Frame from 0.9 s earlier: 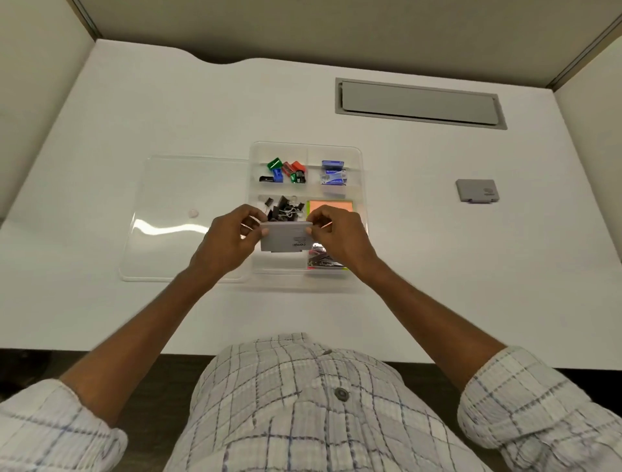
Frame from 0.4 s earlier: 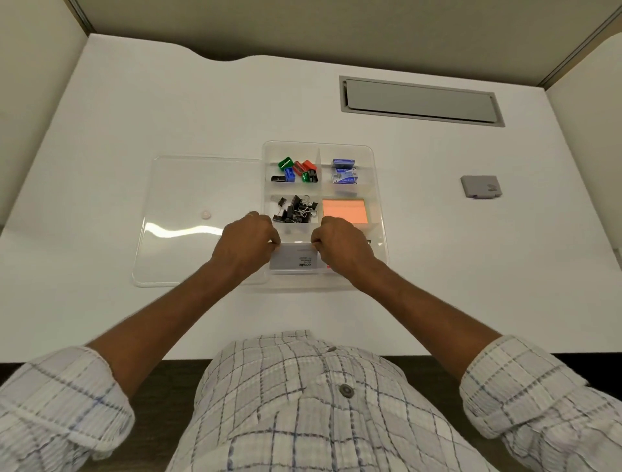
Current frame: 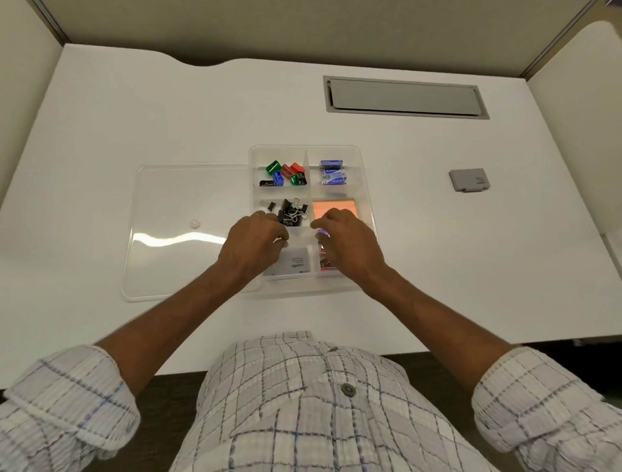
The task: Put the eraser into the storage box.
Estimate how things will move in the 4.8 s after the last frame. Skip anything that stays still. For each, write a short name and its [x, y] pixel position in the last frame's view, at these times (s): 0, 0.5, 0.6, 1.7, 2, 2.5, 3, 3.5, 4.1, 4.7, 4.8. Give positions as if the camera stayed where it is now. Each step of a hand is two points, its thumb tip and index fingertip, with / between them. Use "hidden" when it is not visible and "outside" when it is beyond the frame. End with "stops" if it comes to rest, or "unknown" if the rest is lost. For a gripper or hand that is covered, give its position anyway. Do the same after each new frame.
small grey rectangular case (eraser): [469, 180] [469, 180] [469, 180] [468, 182] [451, 193] [445, 200] [392, 202] [297, 240] [285, 260] [289, 255] [289, 255]
left hand: [285, 240]/[286, 234] [398, 210]/[397, 194] [413, 207]/[410, 192] [457, 182]/[463, 179] [439, 196]/[435, 191] [431, 203]/[427, 187] [379, 187]/[374, 184] [275, 232]/[275, 223] [268, 243]/[272, 239] [215, 260]/[208, 241] [197, 265]/[184, 248]
right hand: [321, 236]/[314, 224] [429, 208]/[430, 194] [444, 203]/[446, 190] [488, 186]/[487, 178] [474, 199]/[471, 191] [468, 200]/[467, 197] [418, 202]/[419, 197] [320, 232]/[321, 226] [306, 244]/[299, 243] [254, 275]/[244, 256] [238, 289]/[228, 264]

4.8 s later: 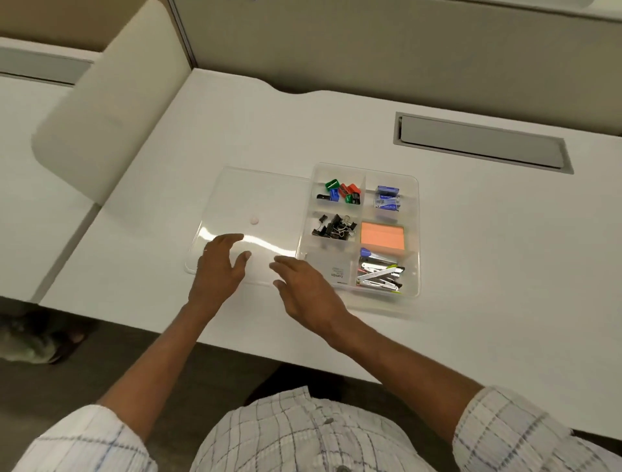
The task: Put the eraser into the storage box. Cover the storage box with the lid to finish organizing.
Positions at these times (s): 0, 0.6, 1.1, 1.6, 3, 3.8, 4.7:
clear plastic lid: [253, 224] [255, 222] [240, 172] [337, 175] [358, 226] [353, 238] [360, 227]
left hand: [248, 254]/[241, 237] [188, 237]/[185, 239] [191, 179]/[197, 180] [252, 236]/[247, 225] [311, 226]/[301, 219] [328, 161]/[325, 167] [310, 244]/[306, 242]
right hand: [277, 281]/[274, 258] [249, 296]/[263, 266] [193, 228]/[208, 205] [352, 228]/[400, 227] [421, 257]/[424, 257] [415, 179]/[417, 184] [414, 289]/[420, 289]

